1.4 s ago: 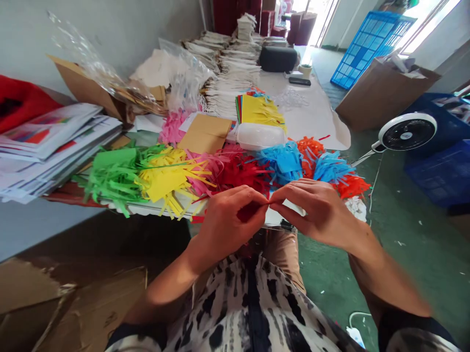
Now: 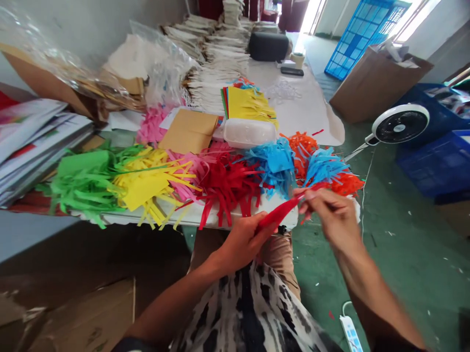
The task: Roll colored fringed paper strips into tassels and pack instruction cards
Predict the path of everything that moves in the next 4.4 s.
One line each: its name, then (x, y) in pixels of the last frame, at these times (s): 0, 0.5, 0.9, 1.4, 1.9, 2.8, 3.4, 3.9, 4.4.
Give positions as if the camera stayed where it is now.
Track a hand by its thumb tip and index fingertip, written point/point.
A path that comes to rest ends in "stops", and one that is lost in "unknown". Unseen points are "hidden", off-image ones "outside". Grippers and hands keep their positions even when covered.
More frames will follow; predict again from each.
red paper tassel: (283, 211) (321, 162) (311, 166) stops
left hand: (277, 225)/(275, 236) (212, 186)/(218, 184) (217, 168)/(225, 138) (215, 188)/(216, 187) (217, 184)/(216, 187) (212, 186)/(214, 180) (211, 187)/(214, 182) (215, 186)/(219, 185) (214, 183)/(216, 182)
right hand: (304, 195)/(299, 205) (315, 178)/(306, 165) (239, 196)/(236, 195) (226, 185)/(226, 187) (346, 205)/(351, 196) (236, 195)/(231, 188) (223, 186)/(223, 187) (224, 185)/(220, 187) (228, 175)/(226, 178)

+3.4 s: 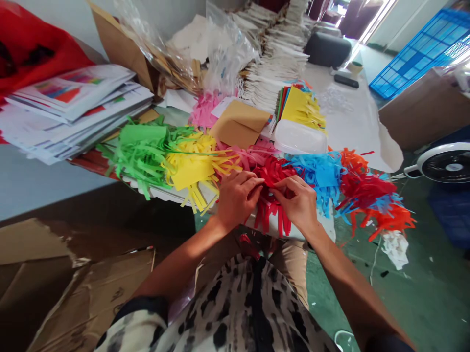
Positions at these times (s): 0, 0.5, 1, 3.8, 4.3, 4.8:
red fringed paper strip: (269, 184) (272, 183) (276, 177) hidden outside (364, 235)
left hand: (262, 186)/(265, 181) (268, 186)/(269, 186) (265, 183)/(265, 181) outside/(410, 307) unknown
right hand: (273, 188)/(273, 189) (277, 188)/(273, 189) (288, 180)/(286, 182) unknown

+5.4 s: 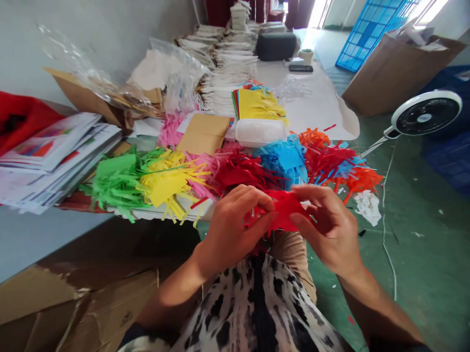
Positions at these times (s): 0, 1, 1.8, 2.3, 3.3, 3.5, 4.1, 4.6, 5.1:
red fringed paper strip: (283, 210) (336, 163) (288, 216) (287, 211) (297, 209) (297, 210) (291, 209) stops
left hand: (273, 212)/(270, 216) (288, 143)/(298, 142) (277, 230)/(284, 225) (274, 218)/(272, 221) (281, 218)/(294, 210) (287, 233)/(296, 223) (275, 219)/(278, 217) (286, 217)/(285, 215) (278, 205)/(271, 207)
right hand: (291, 214)/(296, 186) (366, 185)/(359, 172) (306, 235)/(297, 220) (307, 224)/(301, 222) (301, 214)/(306, 219) (310, 218)/(308, 204) (312, 225)/(308, 222) (303, 219)/(298, 215) (307, 213)/(310, 216)

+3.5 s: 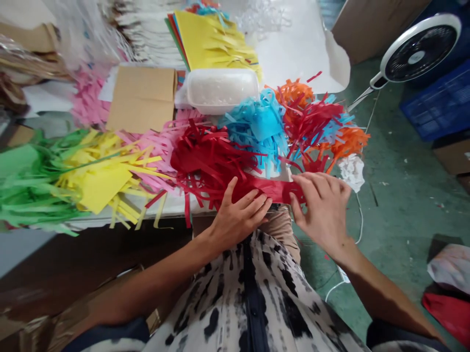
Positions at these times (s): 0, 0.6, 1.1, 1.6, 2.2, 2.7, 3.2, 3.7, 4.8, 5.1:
left hand: (266, 217)/(275, 204) (249, 207)/(252, 204) (263, 201)/(262, 198) (254, 187)/(247, 190) (255, 184)/(246, 189) (266, 196)/(277, 193) (260, 203)/(272, 196) (268, 189)/(266, 192) (257, 190)/(253, 192) (257, 185)/(246, 188)
right hand: (290, 197)/(288, 181) (292, 204)/(288, 200) (283, 199)/(278, 195) (287, 192)/(290, 194) (285, 186)/(292, 193) (285, 189)/(277, 187) (289, 203)/(280, 193) (284, 195)/(281, 191) (292, 196)/(290, 196) (291, 191)/(294, 193)

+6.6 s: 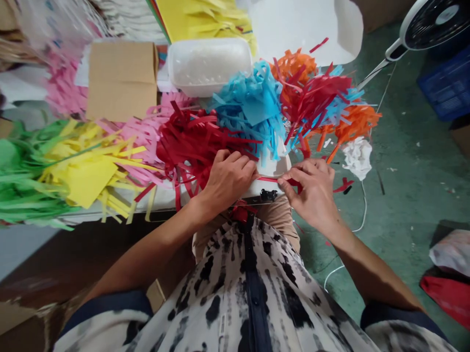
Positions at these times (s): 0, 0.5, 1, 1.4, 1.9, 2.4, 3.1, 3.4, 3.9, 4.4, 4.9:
red fringed paper strip: (268, 179) (266, 180) (265, 205) (254, 213) (233, 228) (190, 228) (153, 201) (158, 208) (175, 217) (185, 231) (180, 236)
left hand: (255, 172)/(250, 173) (259, 182)/(260, 180) (257, 209)/(262, 204) (268, 204)/(269, 210) (260, 204)/(251, 197) (206, 193)/(206, 193) (141, 175)/(152, 175) (147, 171)/(156, 172) (187, 206)/(193, 208) (201, 228)/(203, 227) (198, 229)/(201, 230)
right hand: (281, 180)/(283, 182) (279, 184)/(271, 185) (275, 206)/(268, 210) (288, 197)/(273, 198) (254, 176)/(254, 185) (198, 187)/(195, 195) (202, 74)/(206, 76) (147, 80)/(159, 81) (182, 191)/(190, 192) (196, 206)/(208, 211) (196, 213)/(208, 218)

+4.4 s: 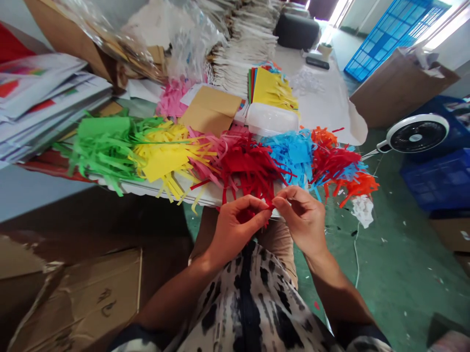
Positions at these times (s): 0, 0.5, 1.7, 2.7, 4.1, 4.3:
red fringed paper strip: (257, 213) (250, 216) (253, 220) (256, 222) (265, 215) (273, 216)
left hand: (276, 211)/(270, 214) (271, 213)/(265, 217) (274, 217)/(272, 221) (274, 216)/(276, 219) (281, 214)/(280, 213) (283, 211)/(279, 211)
right hand: (274, 197)/(274, 205) (272, 201)/(273, 210) (275, 208)/(275, 213) (279, 217)/(279, 216) (287, 211)/(285, 211) (288, 212)/(285, 209)

